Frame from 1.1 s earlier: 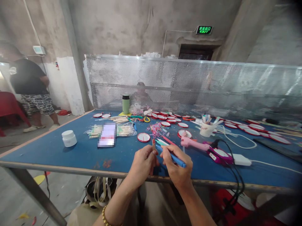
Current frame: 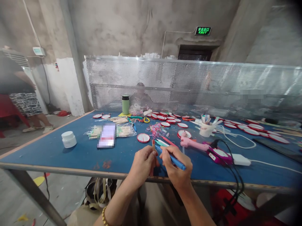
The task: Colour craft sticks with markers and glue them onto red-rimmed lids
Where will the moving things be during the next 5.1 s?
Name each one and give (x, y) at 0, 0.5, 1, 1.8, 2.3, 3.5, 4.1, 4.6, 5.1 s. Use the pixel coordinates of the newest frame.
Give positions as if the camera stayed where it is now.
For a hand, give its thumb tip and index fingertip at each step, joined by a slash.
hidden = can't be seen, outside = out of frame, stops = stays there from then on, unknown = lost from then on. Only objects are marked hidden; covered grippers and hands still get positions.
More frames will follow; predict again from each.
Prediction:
wooden craft stick with red tip: (153, 148) (154, 147) (148, 146) (142, 143) (144, 144) (165, 148) (157, 147) (158, 149) (159, 150)
blue marker: (174, 161) (172, 158) (169, 137) (147, 128) (140, 125) stops
blue marker: (134, 128) (134, 128) (134, 128) (146, 124) (156, 121) (178, 157) (185, 153) (179, 160) (178, 161)
left hand: (157, 151)/(157, 159) (157, 151)/(157, 160) (151, 148)/(154, 153) (143, 143)/(149, 151) (147, 145)/(152, 150) (168, 149)/(174, 156) (161, 149)/(164, 156) (163, 153)/(163, 163) (163, 154)/(163, 163)
right hand: (163, 150)/(161, 154) (164, 149)/(161, 154) (158, 131)/(154, 129) (137, 128)/(137, 131) (159, 119)/(161, 122) (174, 157)/(171, 150) (173, 147)/(173, 147) (170, 155)/(167, 153) (169, 155)/(165, 154)

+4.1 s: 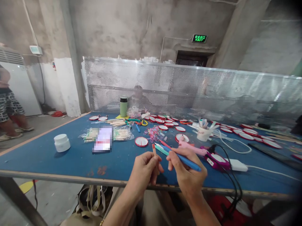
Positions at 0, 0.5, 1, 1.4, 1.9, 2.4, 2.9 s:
blue marker: (185, 161) (178, 167) stops
left hand: (160, 155)/(162, 162) (161, 159)/(161, 170) stops
right hand: (172, 153)/(172, 153) (168, 161)/(165, 159) stops

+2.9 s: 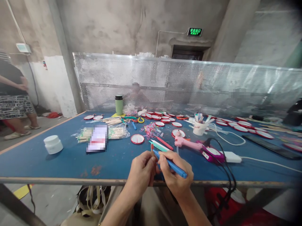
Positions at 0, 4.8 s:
blue marker: (171, 164) (208, 105)
left hand: (158, 156)/(157, 166) (160, 154)/(157, 158)
right hand: (163, 157)/(159, 157) (203, 90)/(201, 92)

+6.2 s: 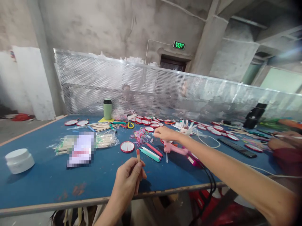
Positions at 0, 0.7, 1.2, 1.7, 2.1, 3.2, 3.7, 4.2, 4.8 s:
blue marker: (182, 121) (161, 141) (158, 158) (161, 171) (159, 173) stops
left hand: (144, 161)/(144, 167) (142, 163)/(144, 168) (140, 161)/(142, 167) (144, 162)/(144, 175) stops
right hand: (154, 135)/(157, 138) (157, 145)/(151, 133) (155, 151)/(151, 149) (150, 162)/(147, 160) (149, 164)/(146, 164) stops

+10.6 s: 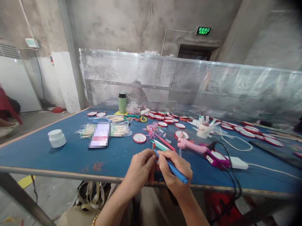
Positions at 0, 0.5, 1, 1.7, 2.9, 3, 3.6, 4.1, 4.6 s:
blue marker: (172, 167) (172, 167) (172, 167) (172, 167) (174, 167) (175, 168) (175, 168) (172, 168) (171, 160)
right hand: (161, 156)/(157, 155) (162, 156)/(159, 155) (162, 156)/(159, 155) (162, 156)/(159, 155) (164, 155)/(160, 155) (164, 155)/(161, 155) (164, 156)/(160, 156) (163, 157)/(158, 155) (159, 153)/(158, 148)

